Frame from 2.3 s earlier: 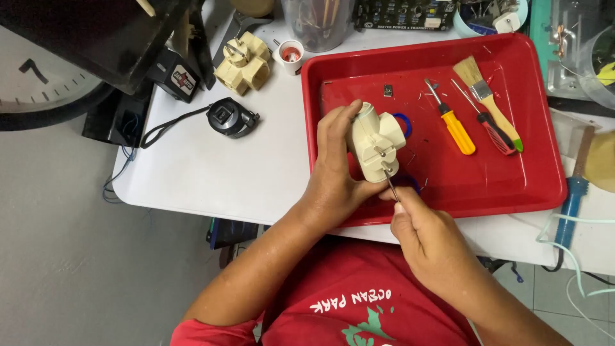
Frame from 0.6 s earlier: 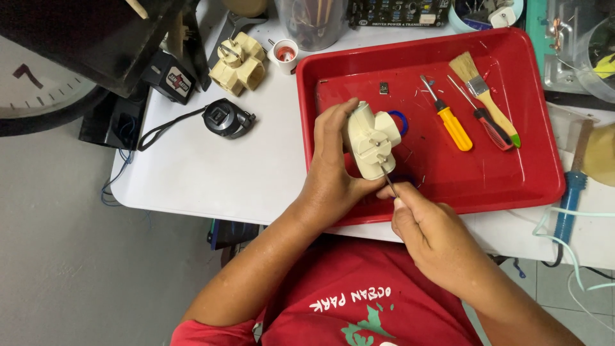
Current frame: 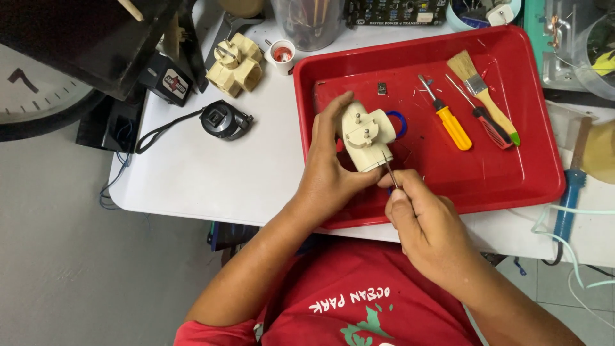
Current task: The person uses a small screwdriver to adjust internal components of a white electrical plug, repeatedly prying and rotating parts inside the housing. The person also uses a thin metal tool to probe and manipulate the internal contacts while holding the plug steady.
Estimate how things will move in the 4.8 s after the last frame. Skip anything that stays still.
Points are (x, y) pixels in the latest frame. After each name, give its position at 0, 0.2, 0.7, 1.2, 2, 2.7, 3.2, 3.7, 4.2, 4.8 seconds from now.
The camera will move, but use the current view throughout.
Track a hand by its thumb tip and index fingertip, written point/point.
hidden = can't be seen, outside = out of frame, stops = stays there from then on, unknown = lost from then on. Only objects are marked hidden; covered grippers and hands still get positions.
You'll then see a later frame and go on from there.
red and black flathead screwdriver: (395, 184) (391, 176) (387, 172) (387, 171) (389, 170) (390, 180) (396, 192) (393, 188) (388, 183) (388, 183)
left hand: (380, 167)/(350, 96) (380, 169)/(369, 106) (386, 168)/(370, 112) (382, 170)/(370, 112) (385, 168)/(368, 112) (374, 163)/(366, 107) (380, 170)/(373, 111) (384, 170)/(374, 110) (376, 171)/(372, 112) (375, 165)/(363, 103)
right hand: (397, 194)/(381, 190) (394, 185)/(380, 192) (393, 184)/(382, 192) (393, 181)/(385, 197) (395, 183)/(382, 194) (400, 193)/(381, 203) (401, 201)/(385, 208) (402, 201)/(377, 182) (393, 193)/(375, 189) (398, 196)/(370, 183)

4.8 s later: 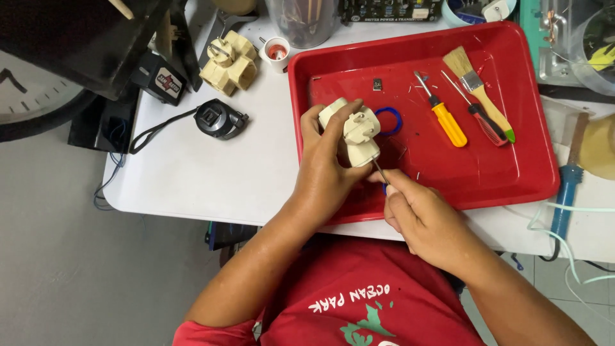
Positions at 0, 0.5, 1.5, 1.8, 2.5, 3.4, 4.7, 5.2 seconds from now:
red and black flathead screwdriver: (385, 181) (385, 180) (382, 177) (381, 177) (378, 176) (379, 172) (374, 170) (430, 169)
right hand: (395, 193)/(368, 181) (394, 192)/(368, 187) (390, 189)/(363, 182) (394, 187)/(370, 190) (386, 190)/(361, 185) (392, 185)/(379, 202) (382, 181)/(365, 187) (403, 155)/(403, 134)

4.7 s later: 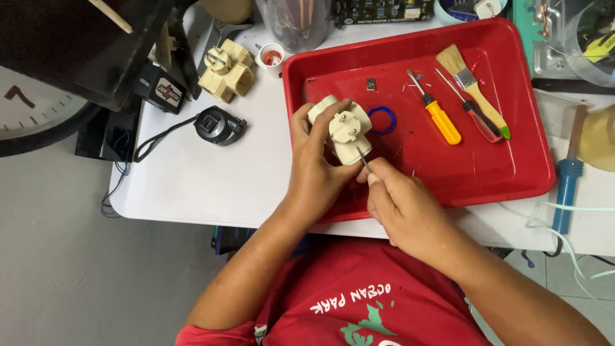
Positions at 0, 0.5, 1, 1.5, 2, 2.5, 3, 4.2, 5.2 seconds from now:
cream multi-socket plug adapter: (344, 130) (347, 133) (359, 145) (360, 147) (359, 145) (359, 146) (362, 145) (368, 142) (368, 143)
red and black flathead screwdriver: (369, 170) (423, 167) (400, 147) (398, 145) (405, 139) (401, 130) (404, 128) (415, 133) (419, 135)
left hand: (363, 159)/(346, 99) (376, 165)/(358, 101) (358, 165)/(368, 123) (360, 165)/(371, 132) (360, 157)/(369, 122) (340, 120)/(368, 118) (342, 124)/(369, 120) (349, 136)/(361, 106) (350, 140)/(359, 102)
right hand: (377, 181)/(361, 187) (396, 154)/(395, 133) (365, 159)/(362, 139) (370, 159)/(365, 156) (362, 147)/(351, 136) (372, 133)/(358, 126) (379, 134)/(362, 125) (390, 139)/(373, 119) (393, 140)/(376, 119)

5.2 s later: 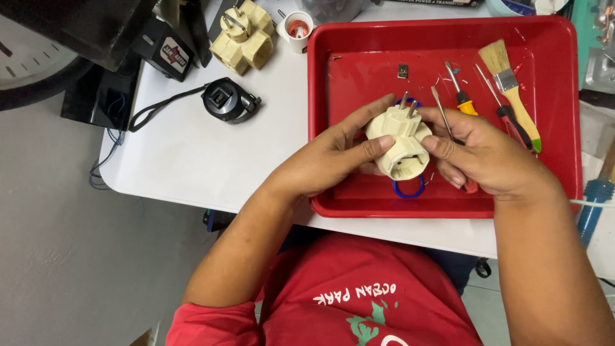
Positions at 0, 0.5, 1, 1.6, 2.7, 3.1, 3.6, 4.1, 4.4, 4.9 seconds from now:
cream multi-socket plug adapter: (399, 143) (398, 138) (395, 136) (395, 135) (394, 115) (394, 141) (385, 155) (380, 152) (385, 154) (388, 143)
red and black flathead screwdriver: (455, 140) (452, 137) (455, 147) (455, 145) (461, 153) (456, 156) (454, 145) (406, 305) (486, 233) (453, 195)
left hand: (387, 140)/(396, 97) (379, 124)/(394, 99) (373, 115)/(397, 101) (374, 115)/(399, 102) (372, 106)/(393, 90) (388, 162)/(370, 81) (396, 193)/(402, 128) (393, 194)/(399, 126) (401, 184)/(400, 137) (407, 173)/(396, 128)
right hand: (425, 142)/(406, 116) (425, 130)/(409, 117) (418, 131)/(413, 123) (418, 130)/(413, 118) (414, 145)/(421, 96) (413, 165)/(407, 115) (467, 147)/(420, 125) (408, 298)/(378, 298) (468, 232)/(452, 194) (438, 203)/(434, 160)

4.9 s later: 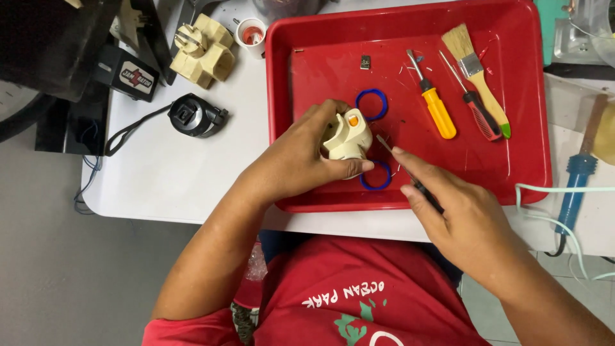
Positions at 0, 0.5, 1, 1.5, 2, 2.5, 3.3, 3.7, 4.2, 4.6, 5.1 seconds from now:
cream multi-socket plug adapter: (349, 139) (349, 137) (353, 140) (354, 137) (354, 137) (357, 138) (352, 137) (350, 135) (349, 133) (348, 131) (365, 147)
red and black flathead screwdriver: (419, 185) (413, 188) (405, 181) (402, 173) (401, 168) (401, 168) (412, 179) (399, 189) (402, 205) (398, 197) (423, 172)
left hand: (369, 168)/(356, 123) (372, 168)/(354, 114) (377, 171)/(355, 116) (378, 168)/(359, 122) (377, 168)/(359, 120) (381, 171)/(361, 117) (373, 174)/(357, 101) (371, 175)/(350, 88) (367, 170)/(342, 90) (364, 162)/(336, 92) (383, 187)/(363, 112)
right hand: (405, 195)/(397, 152) (401, 189)/(391, 154) (410, 192)/(390, 154) (410, 191)/(394, 152) (406, 188)/(394, 147) (411, 193)/(395, 149) (406, 181)/(395, 154) (399, 195)/(379, 152) (402, 188)/(368, 150) (396, 179)/(367, 144) (377, 185)/(378, 121)

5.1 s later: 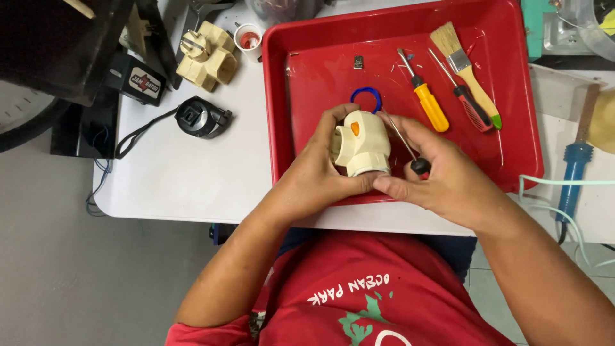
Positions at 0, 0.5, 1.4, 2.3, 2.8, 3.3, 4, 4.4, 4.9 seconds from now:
cream multi-socket plug adapter: (363, 143) (361, 148) (366, 149) (372, 137) (373, 135) (373, 135) (368, 134) (365, 130) (358, 110)
red and black flathead screwdriver: (420, 165) (411, 163) (406, 166) (405, 153) (404, 150) (404, 151) (402, 148) (400, 140) (402, 116)
left hand: (381, 180)/(360, 110) (374, 177)/(359, 117) (372, 184)/(366, 106) (375, 165)/(381, 120) (375, 161)/(384, 117) (374, 162)/(383, 119) (372, 168)/(375, 115) (369, 156)/(376, 111) (365, 132)/(377, 95)
right hand: (376, 180)/(375, 119) (379, 179)/(367, 127) (381, 181)/(369, 123) (383, 164)/(368, 128) (381, 161)/(370, 137) (381, 161)/(369, 137) (374, 163)/(370, 116) (374, 153)/(370, 115) (373, 129)/(367, 104)

